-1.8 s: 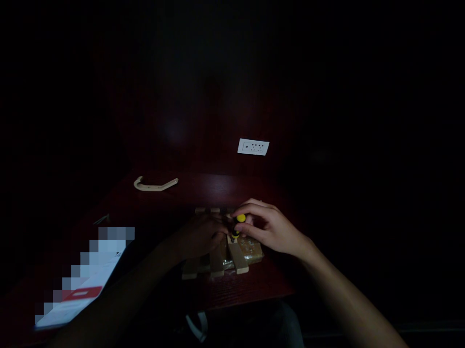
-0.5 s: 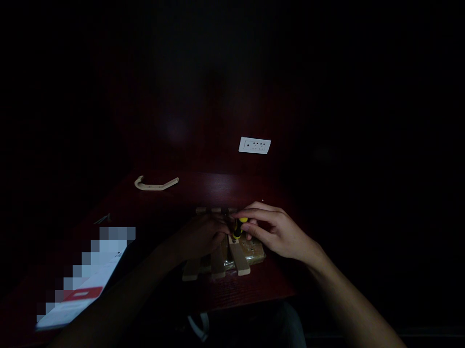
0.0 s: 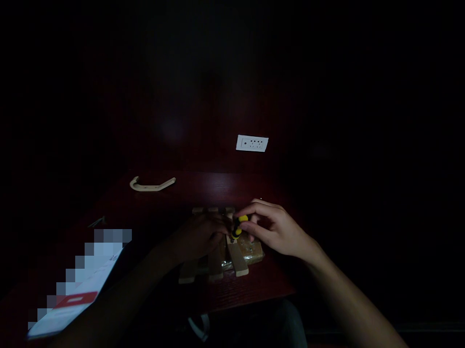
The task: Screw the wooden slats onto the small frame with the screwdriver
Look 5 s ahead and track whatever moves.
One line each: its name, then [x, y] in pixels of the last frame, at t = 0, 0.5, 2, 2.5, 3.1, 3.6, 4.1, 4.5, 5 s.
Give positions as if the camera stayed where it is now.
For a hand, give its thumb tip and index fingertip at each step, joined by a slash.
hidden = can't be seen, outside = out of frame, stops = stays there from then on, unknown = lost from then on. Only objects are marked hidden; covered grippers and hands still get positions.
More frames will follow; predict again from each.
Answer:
yellow and black screwdriver: [240, 226] [236, 225] [236, 226] [241, 218] [244, 224] [242, 225] [239, 226] [236, 222] [254, 218]
left hand: [222, 232]/[234, 237] [221, 232]/[234, 238] [220, 231]/[231, 237] [217, 236]/[228, 241] [214, 245]/[233, 236] [213, 252]/[238, 247] [216, 247]/[233, 251] [215, 247]/[223, 252] [216, 242]/[237, 249]
right hand: [242, 227]/[237, 220] [241, 224]/[227, 219] [241, 228]/[229, 221] [246, 219]/[230, 217] [249, 220]/[230, 219] [243, 224]/[227, 222] [240, 230]/[226, 225] [236, 233]/[228, 222] [252, 222]/[251, 215]

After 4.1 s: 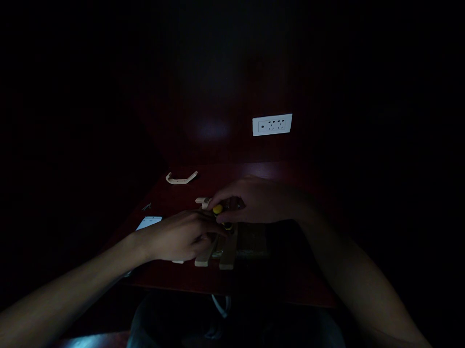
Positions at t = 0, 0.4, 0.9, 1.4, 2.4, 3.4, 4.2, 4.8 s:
yellow and black screwdriver: [222, 216] [222, 211] [241, 209] [228, 214] [212, 214] [214, 216] [219, 215] [221, 217]
right hand: [220, 220]/[207, 214] [217, 222]/[214, 212] [236, 212]/[240, 204] [223, 219]/[226, 211] [204, 217]/[212, 216] [207, 227]/[211, 219] [212, 226]/[217, 219] [215, 227]/[218, 219]

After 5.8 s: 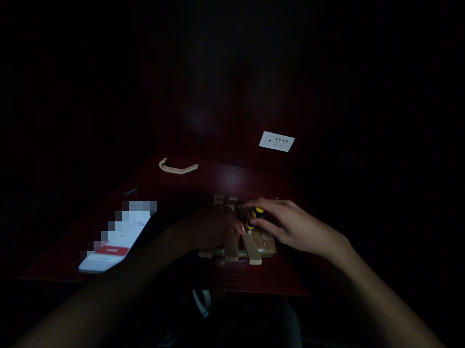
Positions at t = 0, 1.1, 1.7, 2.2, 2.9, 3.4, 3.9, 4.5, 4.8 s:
yellow and black screwdriver: [254, 217] [253, 219] [252, 225] [253, 226] [253, 225] [281, 199] [271, 192] [284, 193] [279, 194]
curved wooden frame piece: [178, 171] [178, 171] [178, 171] [178, 171] [178, 171] [178, 171] [178, 171] [188, 169] [179, 170]
left hand: [234, 227]/[246, 236] [233, 225]/[245, 235] [231, 224]/[245, 234] [231, 223]/[244, 233] [230, 223]/[244, 234] [229, 225]/[248, 233] [238, 230]/[253, 234] [190, 164]/[198, 163] [170, 168]/[167, 164]
right hand: [255, 223]/[241, 211] [247, 216]/[265, 216] [247, 210]/[260, 208] [250, 212]/[254, 209] [251, 214]/[256, 211] [284, 183]/[284, 196] [281, 178]/[275, 188] [291, 183]/[287, 191] [286, 185]/[282, 191]

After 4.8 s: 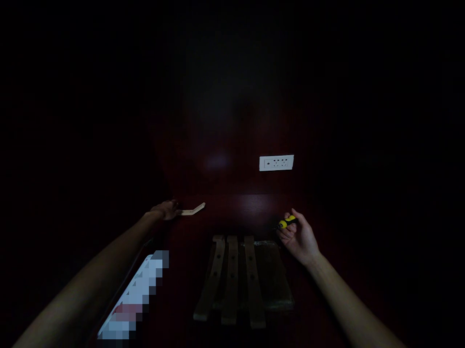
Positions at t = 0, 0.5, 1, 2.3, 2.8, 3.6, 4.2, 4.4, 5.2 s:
yellow and black screwdriver: [286, 222] [284, 223] [282, 224] [287, 220] [285, 220] [292, 232] [299, 236] [305, 237] [307, 253]
small dark screw: hidden hidden hidden hidden [239, 211] hidden hidden [268, 251] [266, 252]
right hand: [291, 210]/[289, 218] [289, 211]/[287, 219] [289, 210]/[287, 219] [287, 213]/[286, 217] [288, 222]/[284, 220] [294, 214]/[286, 223] [293, 223]/[288, 234] [292, 226]/[287, 241] [282, 240]/[282, 252]

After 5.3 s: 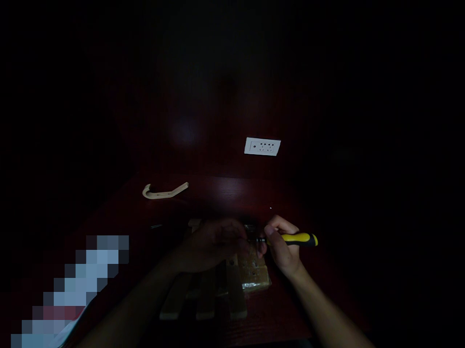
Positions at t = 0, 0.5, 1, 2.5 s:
yellow and black screwdriver: [289, 239] [274, 221] [261, 187] [252, 208]
small dark screw: [251, 241] hidden hidden [240, 200]
left hand: [249, 245]/[245, 240] [248, 250]/[249, 240] [244, 230]/[246, 232] [235, 202]/[238, 200]
right hand: [264, 225]/[264, 239] [249, 216]/[256, 234] [241, 172]/[247, 184] [255, 219]/[250, 209]

